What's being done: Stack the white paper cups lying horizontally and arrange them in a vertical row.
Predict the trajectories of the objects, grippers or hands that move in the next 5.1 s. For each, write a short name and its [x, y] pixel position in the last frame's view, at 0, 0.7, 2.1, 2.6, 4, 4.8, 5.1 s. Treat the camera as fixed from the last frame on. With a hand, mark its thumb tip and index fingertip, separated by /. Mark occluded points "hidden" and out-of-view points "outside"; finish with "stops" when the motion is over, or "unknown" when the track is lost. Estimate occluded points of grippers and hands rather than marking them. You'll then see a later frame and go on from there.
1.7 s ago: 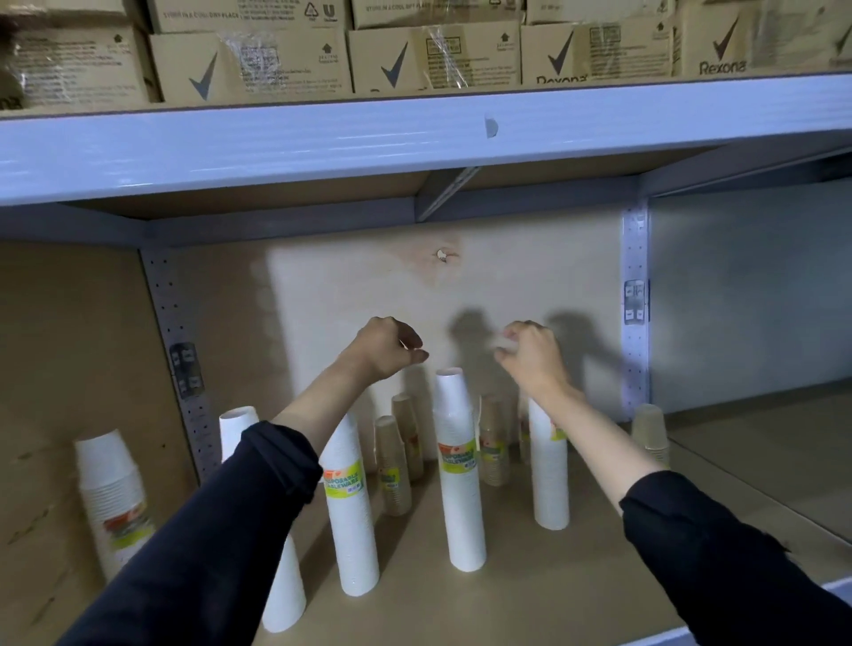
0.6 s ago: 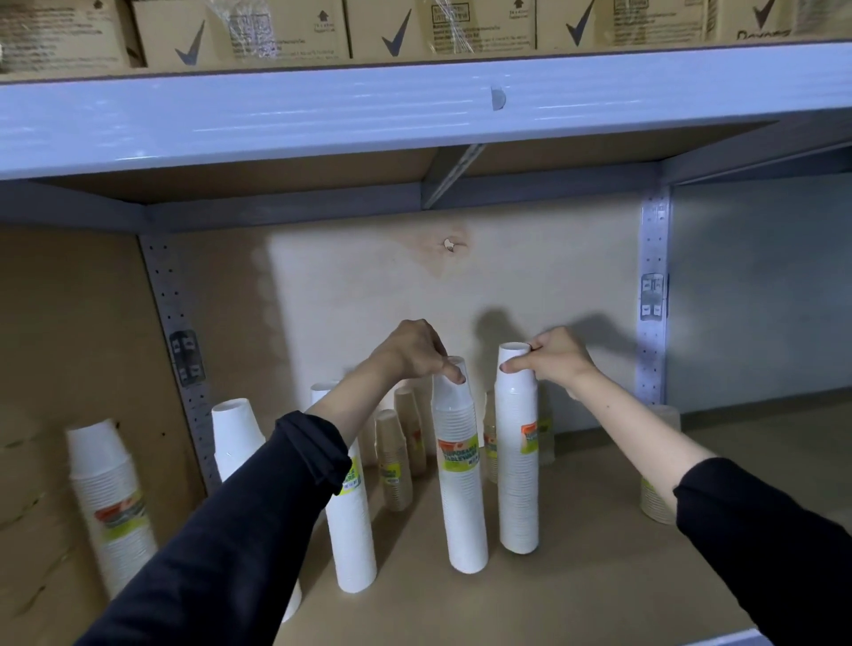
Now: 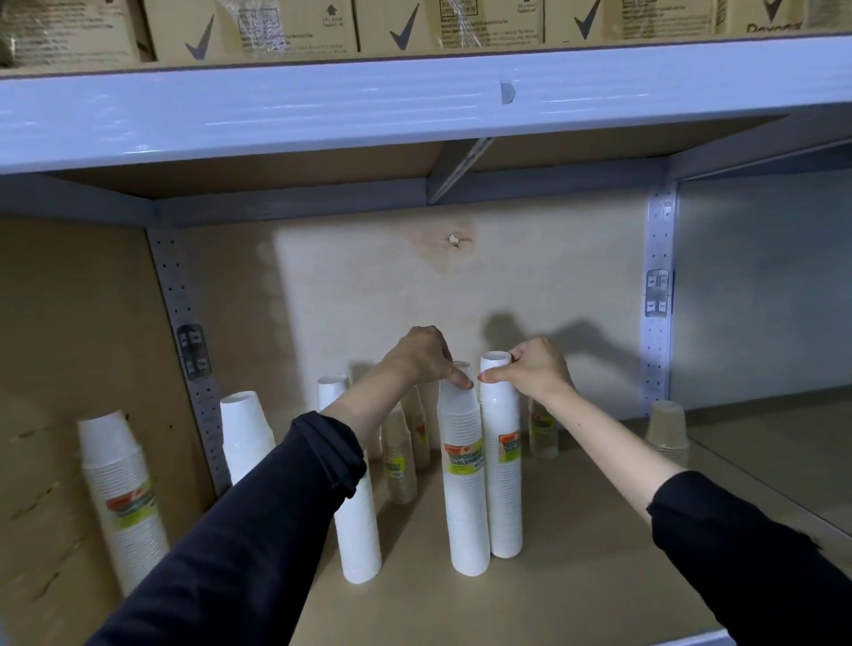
tall white cup stack: [463, 473] [462, 471] [452, 373] stops
tall white cup stack: [502, 457] [503, 462] [495, 369] stops
tall white cup stack: [354, 499] [354, 499] [336, 484] [347, 482] [521, 501] [518, 497] [517, 492]
tall white cup stack: [248, 437] [248, 437] [255, 510] [276, 504] [477, 524] [469, 505] [466, 500]
left hand: [471, 381]/[447, 366] [469, 379]/[451, 359] [265, 406]/[231, 401] [297, 408]/[272, 406] [476, 433]/[466, 418] [489, 417]/[440, 403] [469, 478]/[448, 436]
right hand: [477, 378]/[522, 371] [484, 389]/[524, 378] [307, 403]/[333, 383] [331, 405]/[345, 393] [500, 434]/[508, 405] [502, 431]/[506, 403] [504, 493]/[510, 453]

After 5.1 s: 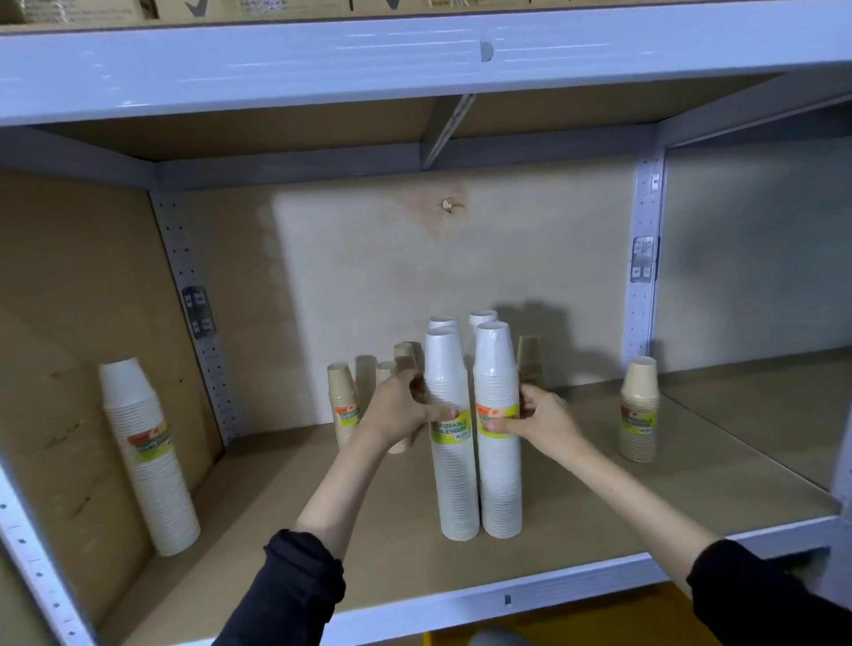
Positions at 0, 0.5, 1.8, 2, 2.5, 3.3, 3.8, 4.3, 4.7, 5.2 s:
tall white cup stack: [498, 430] [495, 427] [491, 427] [492, 426] [497, 424] [496, 428] [496, 430] [494, 340] stops
left hand: [455, 416]/[437, 381] [468, 436]/[450, 412] [462, 451]/[446, 417] [463, 451]/[450, 415] [469, 448]/[453, 416] [466, 452]/[454, 415] [465, 457]/[453, 418] [447, 491]/[421, 443] [362, 523]/[357, 504] [230, 556]/[230, 543]
right hand: [487, 430]/[494, 397] [486, 438]/[492, 411] [486, 476]/[495, 449] [488, 474]/[497, 449] [489, 471]/[501, 447] [488, 471]/[500, 443] [494, 480]/[507, 454] [505, 506]/[525, 484] [463, 541]/[472, 535] [302, 532]/[318, 515]

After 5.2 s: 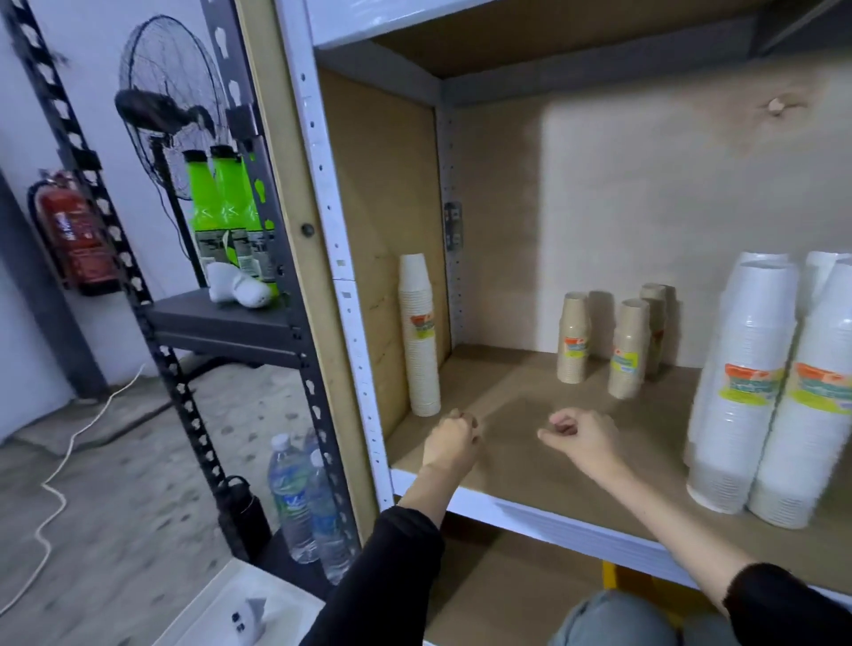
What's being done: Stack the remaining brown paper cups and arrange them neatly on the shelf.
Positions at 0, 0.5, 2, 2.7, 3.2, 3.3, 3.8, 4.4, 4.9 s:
tall white cup stack: [419, 336] [419, 336] [793, 391] [817, 424] [803, 421] [803, 422] [801, 420] [799, 420] [821, 390]
left hand: [473, 432]/[470, 423] [444, 437]/[437, 430] [637, 482]/[630, 469] [655, 472]/[640, 469] [656, 472]/[640, 468] [656, 473]/[641, 467] [656, 472]/[641, 467] [658, 471]/[640, 462] [648, 459]/[634, 446]
right hand: [537, 435]/[551, 427] [421, 308]/[447, 283] [763, 281]/[800, 281] [801, 322]/outside [806, 343]/[828, 319] [802, 338]/[829, 320] [800, 325]/[838, 322] [814, 319]/[844, 315] [851, 277]/outside

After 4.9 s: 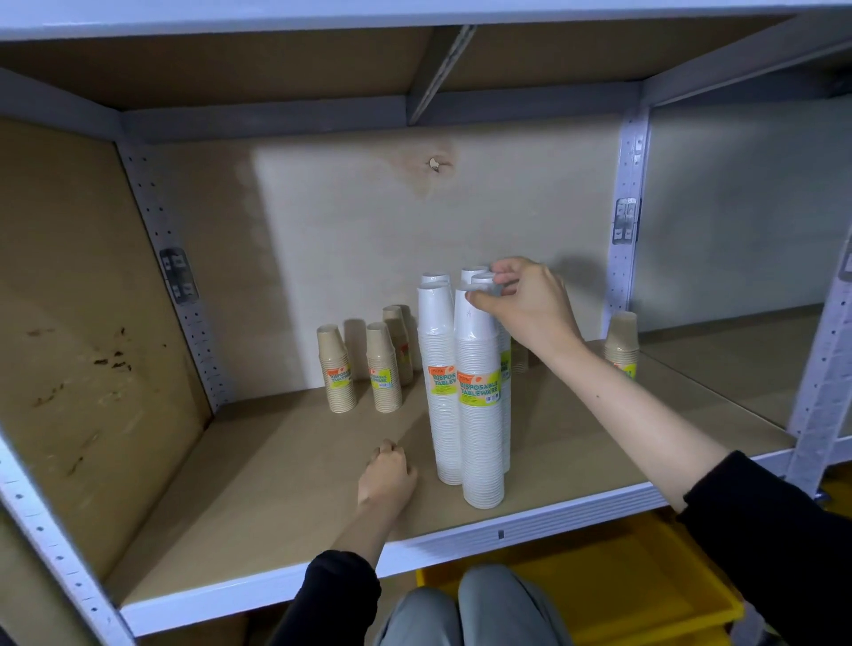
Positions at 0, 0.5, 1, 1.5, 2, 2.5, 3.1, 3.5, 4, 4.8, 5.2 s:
short brown cup stack: [335, 369] [335, 369] [335, 369] [328, 364] [334, 370] [293, 370] [288, 408] [295, 437] [297, 446] [295, 435] [295, 439]
short brown cup stack: [398, 345] [398, 345] [402, 340] [405, 336] [408, 333] [339, 341] [340, 393] [339, 426] [340, 437] [337, 432] [336, 430]
left hand: [406, 463]/[397, 454] [355, 412]/[349, 404] [311, 332]/[305, 318] [324, 324]/[314, 309] [342, 334]/[329, 331] [299, 333]/[287, 320] [290, 356]/[276, 344] [298, 390]/[295, 371] [297, 400]/[296, 377] [292, 389]/[295, 372] [290, 393]/[295, 376]
right hand: [469, 290]/[491, 263] [384, 267]/[400, 238] [339, 275]/[351, 261] [360, 300]/[377, 298] [383, 317]/[399, 312] [334, 316]/[343, 303] [320, 355]/[325, 342] [307, 380]/[320, 369] [310, 397]/[336, 376] [313, 382]/[331, 360] [311, 381]/[331, 362]

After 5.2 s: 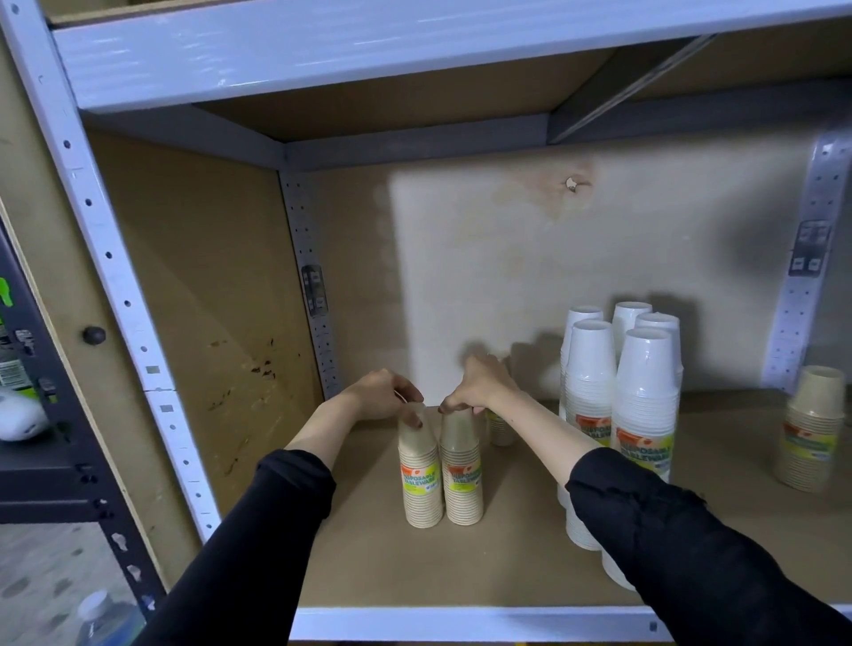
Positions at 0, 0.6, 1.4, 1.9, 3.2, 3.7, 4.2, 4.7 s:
short brown cup stack: [419, 469] [420, 470] [405, 458] stops
left hand: [419, 421]/[421, 402] [420, 421]/[421, 401] [438, 384]/[432, 370] [502, 321]/[495, 306] [532, 282]/[525, 269] [651, 239]/[640, 227] [783, 303]/[758, 291] [729, 353]/[704, 337]
right hand: [440, 411]/[464, 395] [437, 408]/[467, 394] [453, 377]/[471, 374] [595, 246]/[602, 230] [751, 272]/[763, 253] [841, 264]/outside outside [831, 372]/outside

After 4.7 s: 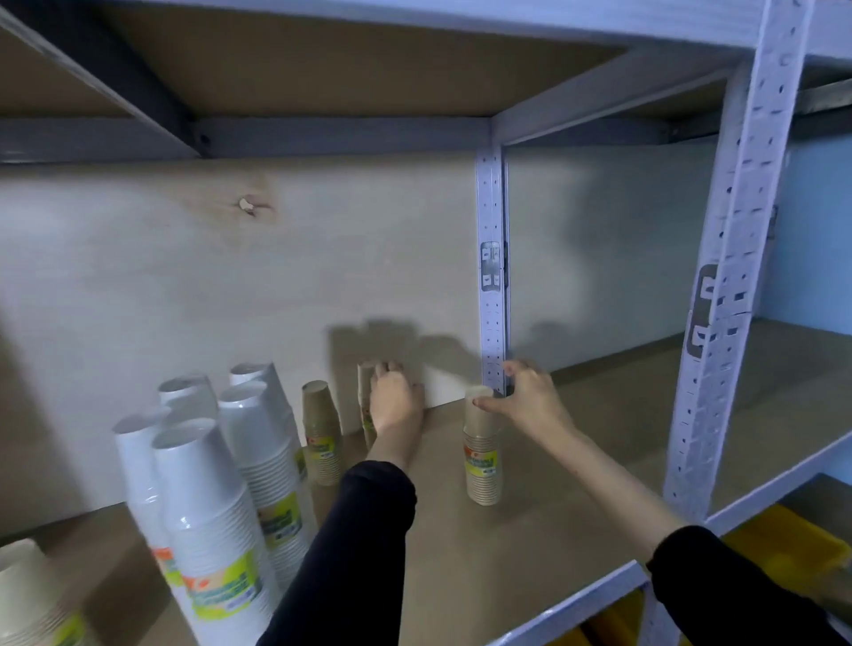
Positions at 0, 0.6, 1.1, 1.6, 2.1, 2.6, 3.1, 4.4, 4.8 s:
short brown cup stack: [482, 446] [480, 445] [488, 456] [523, 509] [519, 540] [480, 635] outside outside outside
short brown cup stack: [369, 402] [379, 407] [416, 422] [444, 481] [437, 512] [397, 639] outside outside outside
left hand: [410, 385]/[395, 368] [385, 375]/[356, 366] [429, 382]/[400, 375] [467, 428]/[431, 409] [465, 453]/[415, 427] [435, 566]/[373, 512] outside outside outside
right hand: [472, 397]/[499, 380] [458, 412]/[471, 385] [471, 425]/[478, 402] [500, 462]/[510, 432] [498, 476]/[502, 443] [459, 564]/[455, 514] outside outside outside

